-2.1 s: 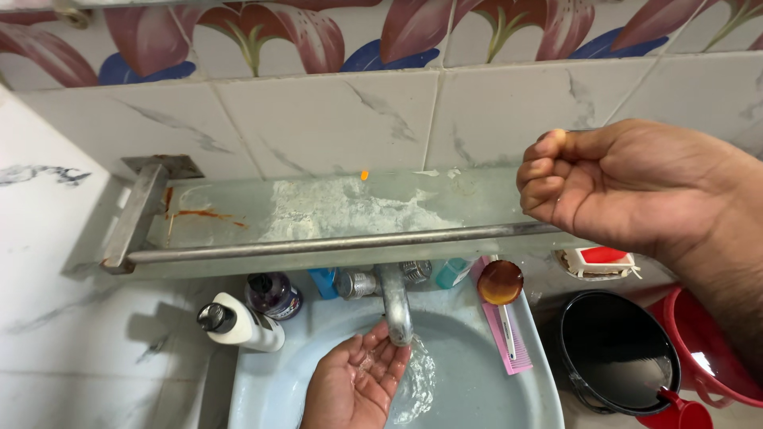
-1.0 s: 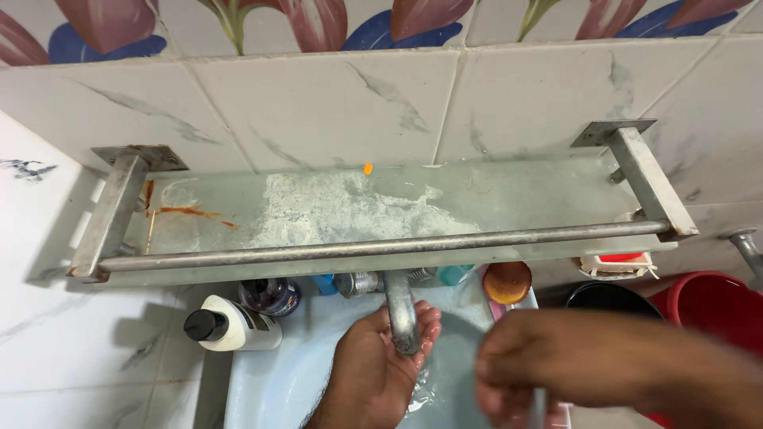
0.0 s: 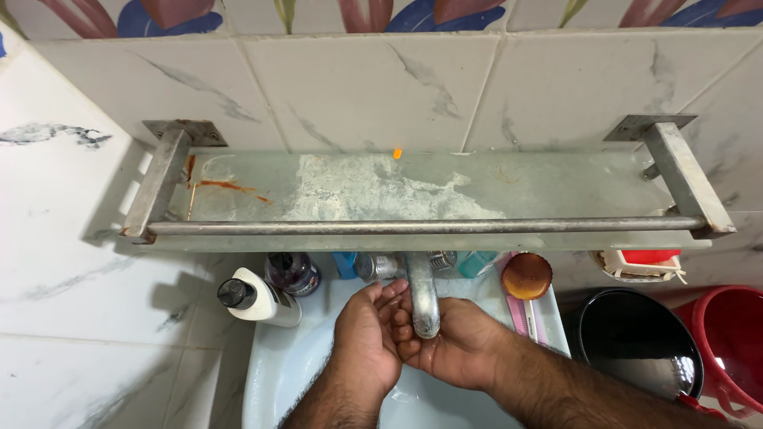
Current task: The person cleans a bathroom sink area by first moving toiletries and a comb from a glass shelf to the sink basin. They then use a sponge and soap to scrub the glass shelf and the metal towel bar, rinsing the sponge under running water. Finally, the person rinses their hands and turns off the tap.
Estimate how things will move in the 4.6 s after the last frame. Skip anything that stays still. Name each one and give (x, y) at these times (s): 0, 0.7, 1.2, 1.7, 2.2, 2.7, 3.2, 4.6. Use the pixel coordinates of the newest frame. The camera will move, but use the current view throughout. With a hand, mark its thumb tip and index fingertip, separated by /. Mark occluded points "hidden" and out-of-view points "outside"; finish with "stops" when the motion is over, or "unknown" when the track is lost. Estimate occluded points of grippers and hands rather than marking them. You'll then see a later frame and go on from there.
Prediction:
left hand: (378, 287)/(402, 289) (407, 297)/(431, 296) (418, 305)/(438, 298) (397, 296)/(415, 291) (382, 296)/(400, 293) (371, 304)/(384, 307) (370, 310)/(393, 309) (381, 311)/(413, 325)
right hand: (408, 304)/(400, 309) (611, 231)/(614, 230) (528, 158)/(513, 161) (326, 248)/(377, 220) (252, 244)/(339, 183) (198, 236)/(291, 168) (233, 243)/(300, 197) (427, 343)/(419, 331)

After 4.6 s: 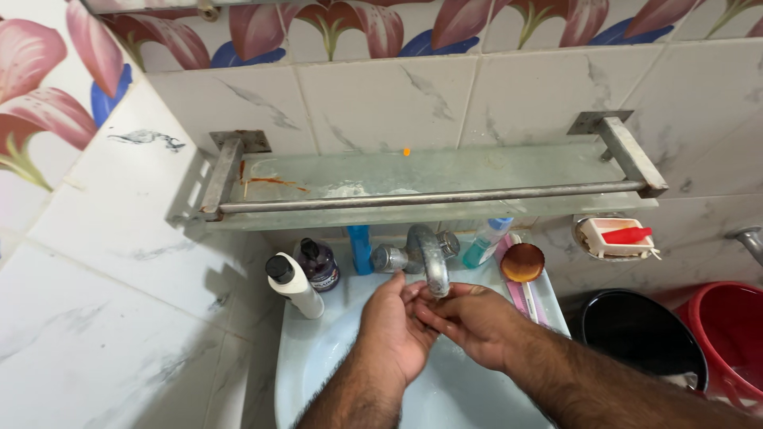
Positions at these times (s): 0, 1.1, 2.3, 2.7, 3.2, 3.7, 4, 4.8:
small orange plastic piece: (407, 151) (407, 151) (407, 151) (407, 151) (407, 151) (311, 156) (290, 157) (295, 158)
left hand: (396, 275)/(422, 286) (397, 289)/(423, 292) (389, 273)/(418, 272) (386, 273)/(413, 276) (383, 274)/(410, 274) (384, 272)/(411, 273) (381, 273)/(409, 273) (362, 292)/(383, 297)
right hand: (435, 301)/(427, 294) (493, 294)/(494, 295) (408, 172)/(450, 170) (367, 191)/(394, 197) (333, 185)/(363, 180) (322, 182)/(321, 165) (292, 185)/(289, 171) (437, 296)/(416, 294)

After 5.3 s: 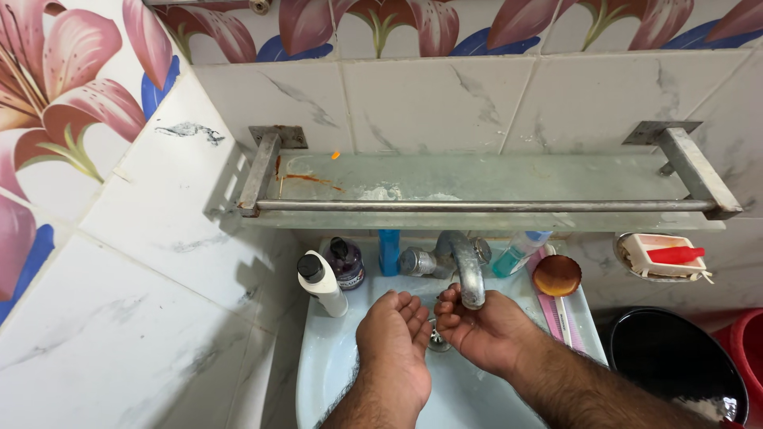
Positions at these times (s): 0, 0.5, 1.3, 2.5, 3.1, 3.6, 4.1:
left hand: (392, 294)/(409, 298) (398, 292)/(422, 293) (398, 250)/(417, 244) (361, 228)/(370, 219) (357, 204)/(376, 208) (359, 220)/(376, 214) (334, 227)/(340, 211)
right hand: (458, 295)/(455, 290) (499, 318)/(500, 322) (420, 164)/(423, 183) (388, 231)/(359, 194) (307, 223)/(300, 195) (260, 223)/(281, 213) (283, 231)/(276, 170)

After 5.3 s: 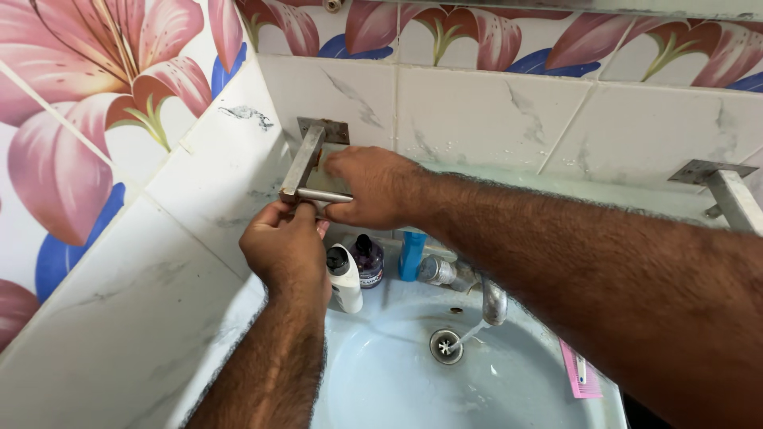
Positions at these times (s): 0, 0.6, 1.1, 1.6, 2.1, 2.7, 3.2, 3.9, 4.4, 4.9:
left hand: (310, 199)/(311, 200) (373, 279)/(344, 207) (396, 264)/(400, 199) (378, 274)/(371, 199) (383, 281)/(334, 191) (419, 348)/(392, 285) (371, 271)/(338, 218) (371, 272)/(365, 194) (405, 301)/(427, 223) (454, 283)/(477, 202)
right hand: (332, 217)/(337, 177) (413, 249)/(401, 193) (421, 264)/(405, 194) (438, 261)/(426, 203) (402, 242)/(420, 193) (322, 231)/(334, 173) (297, 223)/(331, 176) (448, 201)/(503, 207) (500, 218)/(564, 247) (550, 193)/(589, 239)

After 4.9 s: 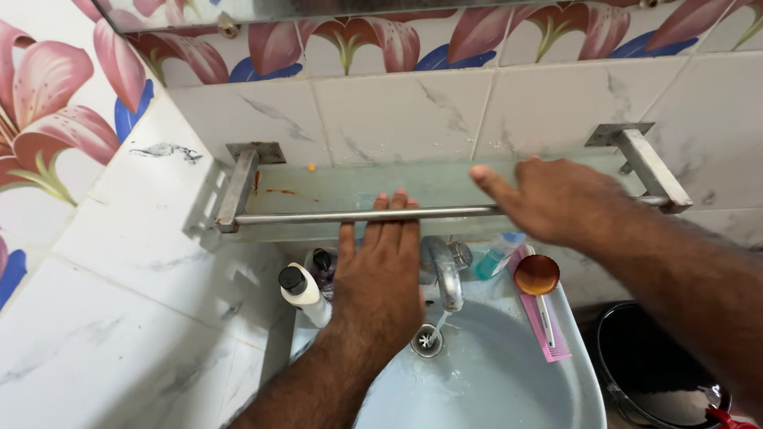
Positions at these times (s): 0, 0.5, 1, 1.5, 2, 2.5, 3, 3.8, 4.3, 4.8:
left hand: (404, 279)/(408, 197) (376, 264)/(326, 184) (483, 256)/(482, 191) (396, 272)/(340, 202) (389, 267)/(351, 198) (446, 275)/(419, 205) (568, 258)/(565, 195) (482, 266)/(463, 189) (374, 272)/(323, 198) (376, 274)/(332, 193)
right hand: (475, 173)/(526, 207) (535, 171)/(587, 209) (496, 219)/(491, 180) (483, 291)/(476, 227) (526, 277)/(555, 210) (615, 279)/(645, 218) (574, 268)/(598, 191) (513, 285)/(492, 198) (542, 261)/(581, 175) (479, 263)/(495, 183)

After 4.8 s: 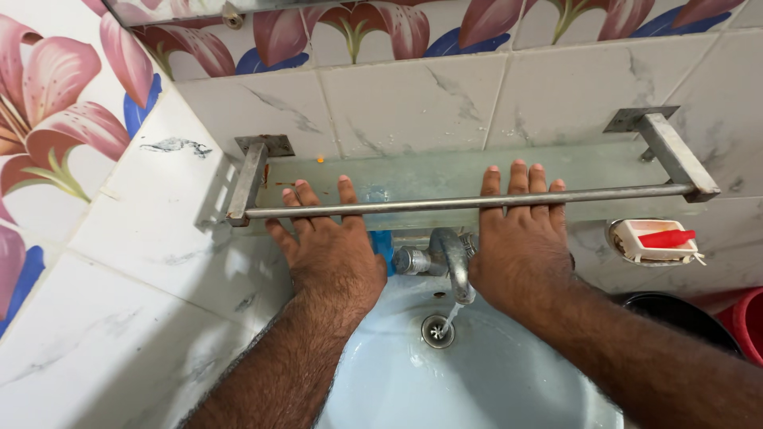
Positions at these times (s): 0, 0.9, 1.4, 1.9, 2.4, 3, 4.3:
left hand: (380, 262)/(336, 180) (356, 275)/(340, 205) (311, 289)/(277, 209) (447, 284)/(435, 211) (391, 278)/(384, 211) (360, 286)/(337, 214) (436, 281)/(420, 209)
right hand: (485, 252)/(502, 170) (539, 271)/(533, 200) (613, 259)/(636, 198) (482, 266)/(490, 205) (584, 271)/(584, 203) (648, 245)/(683, 199) (698, 200)/(670, 182)

